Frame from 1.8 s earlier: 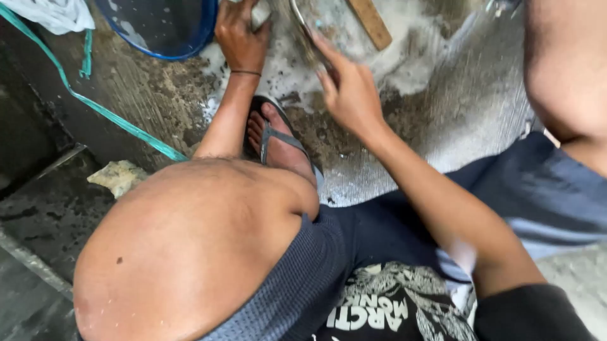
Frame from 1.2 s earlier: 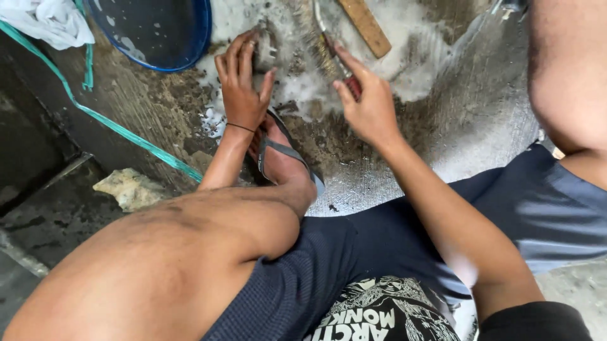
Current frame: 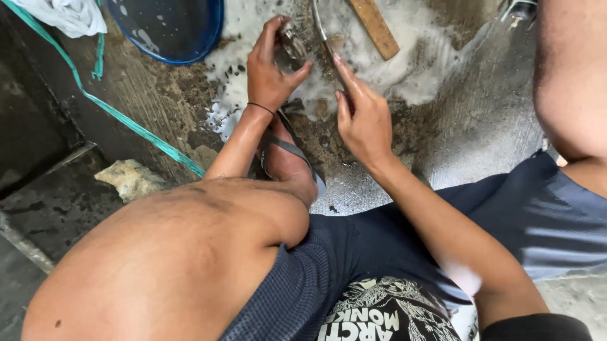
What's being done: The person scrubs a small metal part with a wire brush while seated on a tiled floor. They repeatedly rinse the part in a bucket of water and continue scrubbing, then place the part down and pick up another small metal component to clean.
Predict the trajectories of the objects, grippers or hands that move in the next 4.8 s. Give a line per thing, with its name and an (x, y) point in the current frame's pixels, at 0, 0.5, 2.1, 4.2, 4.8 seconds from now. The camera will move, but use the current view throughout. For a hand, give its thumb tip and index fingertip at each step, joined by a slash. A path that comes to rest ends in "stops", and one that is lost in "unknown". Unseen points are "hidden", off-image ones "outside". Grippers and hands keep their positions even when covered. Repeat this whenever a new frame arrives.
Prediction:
wire brush with red handle: (330, 52) (321, 44) (316, 74) (309, 50) (340, 58)
left hand: (313, 58)/(288, 19) (313, 54)/(283, 22) (308, 63)/(279, 28) (314, 61)/(286, 34) (312, 60)/(277, 27)
right hand: (337, 94)/(338, 57) (332, 86)/(328, 48) (330, 118)/(322, 78) (316, 36)/(320, 42) (359, 94)/(348, 65)

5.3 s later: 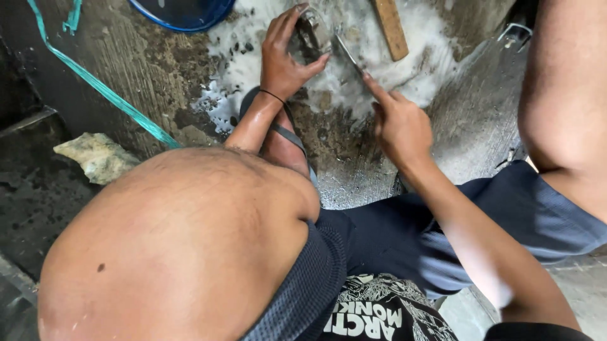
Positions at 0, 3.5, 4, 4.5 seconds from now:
wire brush with red handle: (357, 66) (335, 52) (331, 43) (349, 41)
right hand: (376, 107)/(367, 75) (354, 90)/(346, 62) (336, 65)/(333, 35) (346, 64)/(345, 24)

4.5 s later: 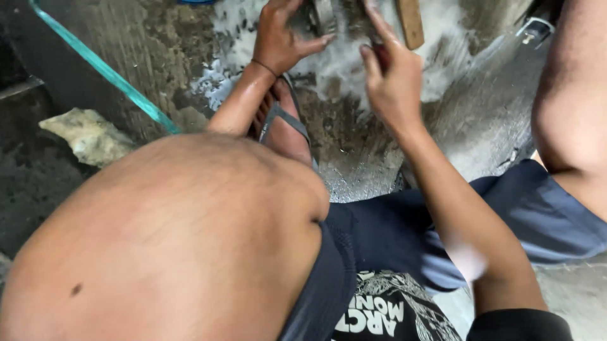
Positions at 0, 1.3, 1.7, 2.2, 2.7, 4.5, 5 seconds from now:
round silver metal housing cap: (321, 17) (321, 35) (323, 53) (324, 26) (323, 26) (322, 34) (326, 32)
wire brush with red handle: (370, 24) (378, 50) (380, 49) (378, 50) (358, 37) (350, 45) (350, 38)
left hand: (334, 34)/outside (336, 35)/(323, 20) (333, 65)/(343, 20) (340, 45)/outside (341, 42)/outside (340, 48)/(322, 6) unknown
right hand: (363, 49)/(368, 4) (376, 93)/(374, 84) (378, 95)/(376, 91) (376, 98)/(392, 57) (361, 87)/(368, 46) (356, 82)/(358, 44) (352, 58)/(349, 36)

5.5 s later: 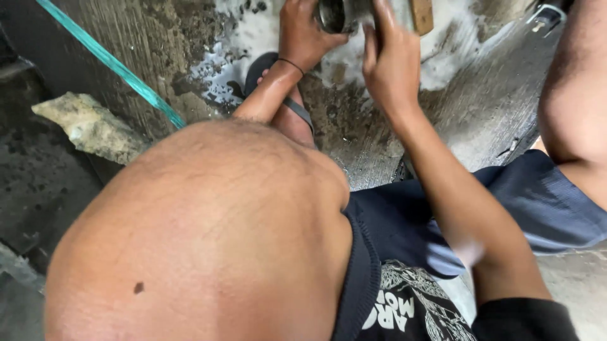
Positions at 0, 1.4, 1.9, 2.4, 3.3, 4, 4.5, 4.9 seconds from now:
round silver metal housing cap: (336, 15) (331, 13) (329, 11) (328, 14) (331, 8) (331, 35) (333, 59) (324, 11)
wire brush with red handle: (367, 11) (376, 17) (369, 30) (372, 8) outside (463, 62) (406, 61) (414, 56)
left hand: (349, 33)/outside (343, 34)/outside (347, 35)/outside (346, 31)/outside (349, 30)/outside (322, 44)/(334, 17) (349, 79)/(338, 31) (339, 30)/outside
right hand: (369, 34)/outside (373, 55)/(384, 5) (372, 82)/(380, 35) (369, 23)/outside (403, 19)/outside (447, 98)/(468, 58) (400, 105)/(411, 64) (405, 95)/(420, 56)

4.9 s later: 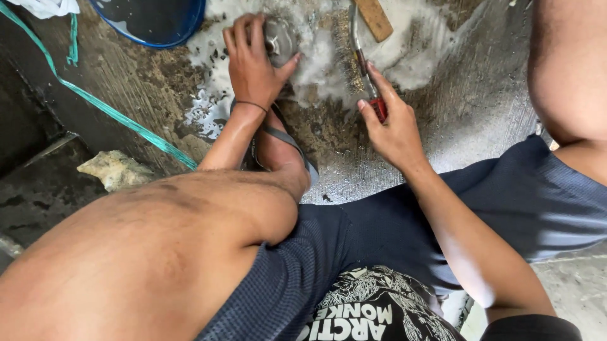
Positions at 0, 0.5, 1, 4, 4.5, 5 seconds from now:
round silver metal housing cap: (279, 41) (270, 43) (276, 46) hidden (275, 48) (241, 39)
wire brush with red handle: (361, 64) (302, 50) (280, 37) (282, 56) (284, 47) (295, 40)
right hand: (361, 103)/(370, 63) (323, 95)/(314, 60) (311, 72)/(289, 40) (311, 88)/(293, 56) (308, 86)/(293, 56) (302, 46)/(301, 35)

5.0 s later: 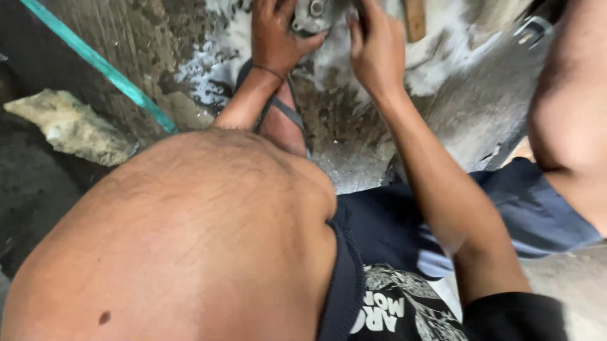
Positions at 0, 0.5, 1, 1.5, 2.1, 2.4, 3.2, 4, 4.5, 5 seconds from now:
wire brush with red handle: (355, 9) (349, 20) (349, 20) (349, 20) (349, 20) (349, 20) (355, 4) (476, 24) outside outside
right hand: (354, 18)/(356, 6) outside outside unknown

